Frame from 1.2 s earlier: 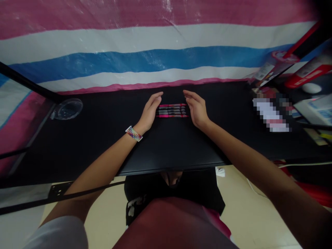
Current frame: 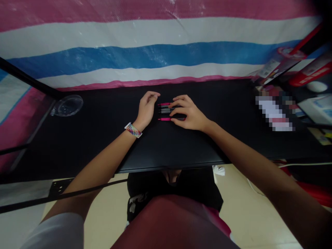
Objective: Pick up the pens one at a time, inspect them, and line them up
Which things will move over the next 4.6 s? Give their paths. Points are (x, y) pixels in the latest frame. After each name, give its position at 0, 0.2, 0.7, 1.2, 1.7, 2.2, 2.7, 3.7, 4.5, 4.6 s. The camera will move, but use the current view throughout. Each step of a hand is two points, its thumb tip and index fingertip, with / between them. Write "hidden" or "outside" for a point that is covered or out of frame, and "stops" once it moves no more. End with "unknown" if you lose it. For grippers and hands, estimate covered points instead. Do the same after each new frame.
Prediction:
pink pen with clear barrel: (172, 119) (172, 119) (174, 106) (173, 99) (170, 97) (170, 95) (171, 95) (171, 92) stops
left hand: (157, 94)/(160, 97) (162, 96)/(163, 97) (173, 107)/(172, 107) (166, 100)/(165, 99) (165, 97)/(161, 97) (163, 96)/(159, 94) (157, 89)/(155, 107) (154, 94)/(153, 92) (153, 93)/(151, 90) (153, 93)/(150, 90)
right hand: (172, 119)/(171, 119) (172, 121)/(172, 121) (175, 109)/(176, 109) (180, 100)/(182, 96) (180, 99)/(180, 96) (183, 97)/(182, 92) (182, 96)/(182, 92) (190, 91)/(190, 87) (193, 89)/(193, 86) (193, 89)/(193, 86)

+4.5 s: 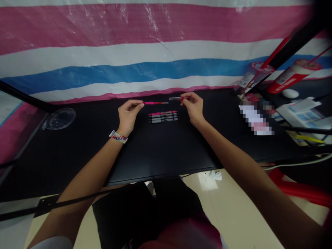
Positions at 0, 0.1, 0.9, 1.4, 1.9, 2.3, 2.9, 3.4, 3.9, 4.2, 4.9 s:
left hand: (144, 105)/(142, 102) (144, 104)/(141, 102) (145, 106)/(142, 103) (146, 106)/(144, 104) (147, 107)/(146, 106) (148, 108)/(148, 107) (149, 108)/(147, 108) (151, 108)/(147, 97) (152, 110)/(151, 109) (151, 111)/(150, 109) (150, 109)/(149, 106)
right hand: (181, 99)/(181, 97) (182, 100)/(181, 97) (179, 102)/(178, 99) (177, 102)/(177, 100) (175, 105)/(174, 101) (173, 106)/(172, 101) (172, 107)/(170, 103) (170, 107)/(169, 104) (170, 107)/(168, 104) (169, 108)/(168, 105) (176, 97)/(164, 101)

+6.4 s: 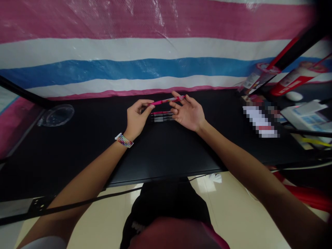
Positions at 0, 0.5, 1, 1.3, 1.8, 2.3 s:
pink pen with clear barrel: (166, 100) (166, 101) (166, 101) (166, 99) (166, 107) (166, 110)
left hand: (155, 106)/(154, 102) (155, 105)/(154, 102) (155, 105)/(154, 102) (154, 105)/(153, 102) (152, 108)/(156, 106) (153, 111)/(156, 110)
right hand: (184, 93)/(169, 94) (182, 96)/(170, 94) (183, 96)/(173, 95) (183, 93)/(171, 95) (179, 106)/(174, 104) (179, 108)/(173, 109)

